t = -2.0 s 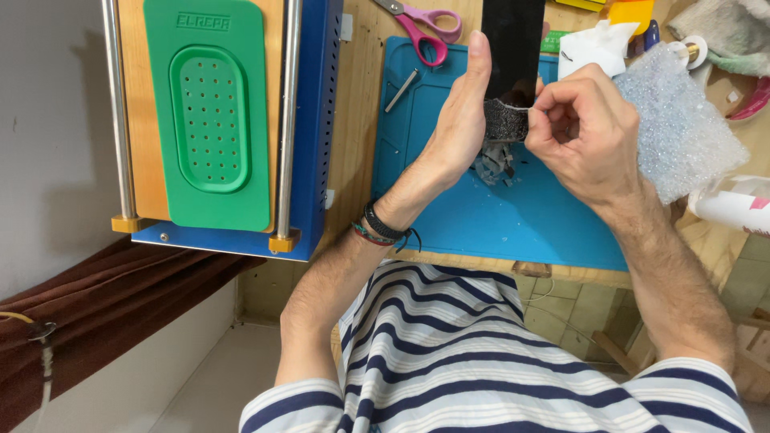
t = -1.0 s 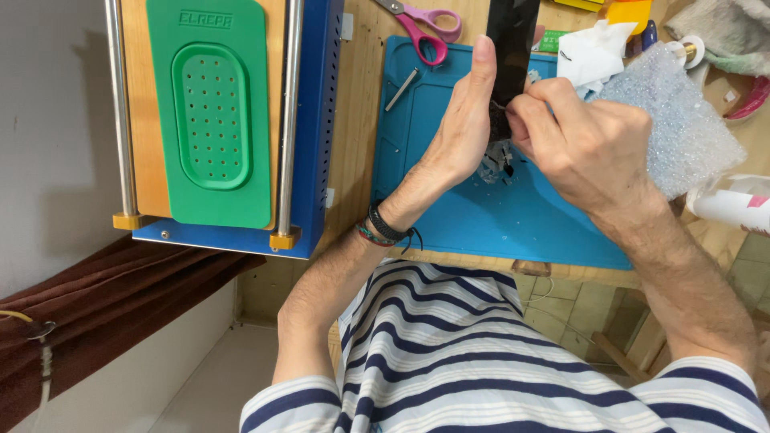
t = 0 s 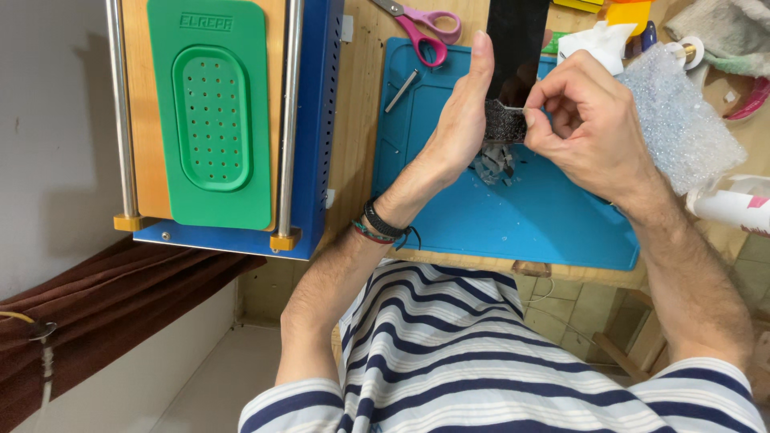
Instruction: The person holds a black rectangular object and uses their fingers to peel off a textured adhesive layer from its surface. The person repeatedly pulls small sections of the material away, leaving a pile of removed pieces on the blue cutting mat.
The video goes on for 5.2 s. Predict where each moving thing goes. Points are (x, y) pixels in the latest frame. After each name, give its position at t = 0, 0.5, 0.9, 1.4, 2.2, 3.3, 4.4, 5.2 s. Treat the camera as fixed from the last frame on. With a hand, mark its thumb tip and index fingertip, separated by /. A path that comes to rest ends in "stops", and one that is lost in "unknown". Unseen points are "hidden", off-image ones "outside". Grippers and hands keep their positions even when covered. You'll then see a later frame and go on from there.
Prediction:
black phone screen panel: (513, 65) (513, 65) (511, 66) (517, 64) (518, 67) (513, 65) (506, 62) (473, 53)
left hand: (487, 46)/(480, 107) (482, 47)/(554, 50) (486, 48)/(550, 41) (495, 54)/(534, 100) (491, 51)/(555, 99) (489, 50)/(551, 42) (468, 45)/(548, 32) (425, 39)/(515, 43)
right hand: (535, 117)/(535, 117) (526, 103)/(515, 96) (514, 110)/(509, 108) (512, 106)/(536, 131) (528, 121)/(534, 127) (516, 107)/(528, 95) (547, 95)/(566, 86) (531, 70)/(552, 69)

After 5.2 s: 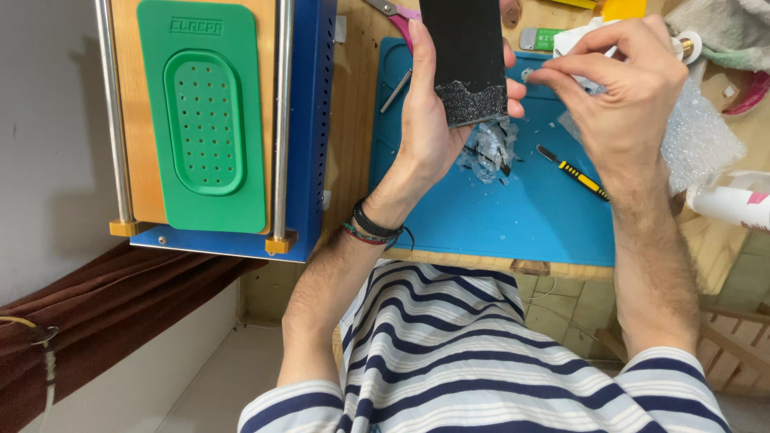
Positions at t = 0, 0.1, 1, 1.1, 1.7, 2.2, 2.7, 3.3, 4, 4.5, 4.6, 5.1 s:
black phone screen panel: (466, 52) (465, 51) (474, 53) (476, 54) (496, 60) (492, 64) (497, 64) (487, 60) (489, 62) (485, 64) (490, 63) (493, 61)
left hand: (418, 38)/(508, 41) (419, 39)/(509, 46) (429, 39)/(519, 64) (433, 39)/(513, 12) (454, 61)/(488, 57) (444, 50)/(522, 69) (452, 47)/(526, 79) (440, 52)/(513, 70) (443, 56)/(535, 74) (436, 57)/(528, 71) (440, 50)/(538, 74) (454, 59)/(500, 75)
right hand: (526, 68)/(547, 66) (532, 61)/(528, 62) (534, 85)/(540, 88) (544, 87)/(563, 91) (506, 99)/(506, 143) (518, 112)/(491, 133) (519, 132)/(504, 149) (523, 127)/(514, 156) (521, 139)/(514, 161) (525, 124)/(503, 163) (518, 128)/(490, 159) (509, 116)/(512, 131)

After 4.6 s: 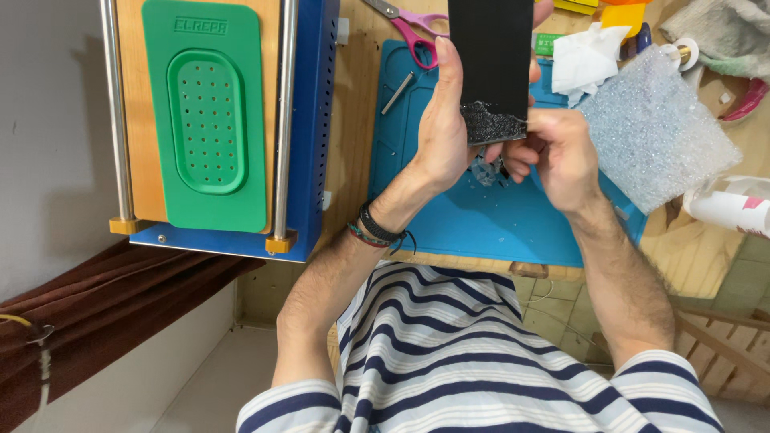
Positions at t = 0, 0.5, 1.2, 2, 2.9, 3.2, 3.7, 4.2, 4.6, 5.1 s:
black phone screen panel: (492, 66) (495, 64) (492, 66) (485, 62) (471, 59) (471, 59) (473, 61) (483, 63) (477, 61) (476, 61)
left hand: (443, 52)/(539, 77) (457, 61)/(501, 78) (461, 53)/(528, 31) (444, 48)/(461, 40) (425, 56)/(430, 29) (429, 63)/(425, 28) (431, 41)/(512, 39) (440, 61)/(439, 32) (436, 62)/(436, 31) (428, 41)/(512, 34)
right hand: (519, 130)/(490, 161) (510, 119)/(513, 134) (518, 111)/(543, 149) (541, 110)/(548, 140) (522, 79)/(536, 73) (513, 74)/(508, 69) (537, 70)/(545, 68) (535, 63)/(549, 46) (527, 91)/(526, 53) (567, 65)/(564, 60)

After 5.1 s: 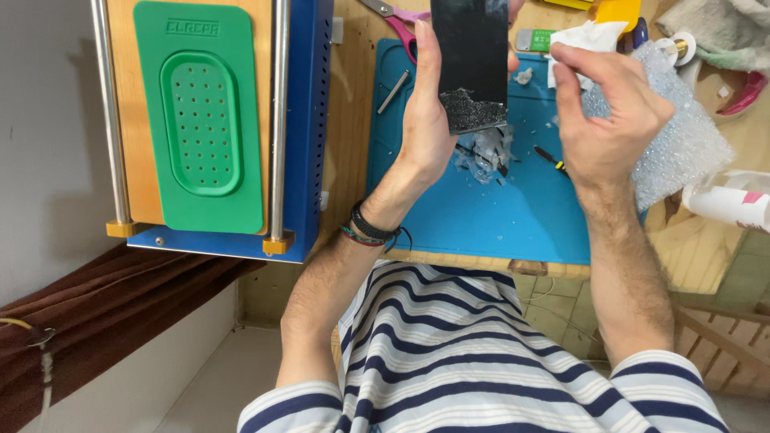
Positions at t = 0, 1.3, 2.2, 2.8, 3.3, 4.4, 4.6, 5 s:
black phone screen panel: (472, 59) (499, 68) (499, 68) (504, 71) (500, 70) (513, 72) (521, 73) (519, 74)
left hand: (423, 39)/(507, 31) (454, 65)/(525, 94) (453, 59)/(533, 88) (458, 68)/(538, 93) (456, 67)/(531, 95) (469, 75)/(536, 133) (484, 75)/(544, 138) (486, 71)/(560, 106)
right hand: (563, 61)/(560, 57) (497, 128)/(483, 86) (499, 134)/(476, 103) (488, 132)/(491, 122) (484, 134)/(487, 125) (488, 136)/(496, 124) (533, 108)/(508, 115) (494, 139)/(509, 130)

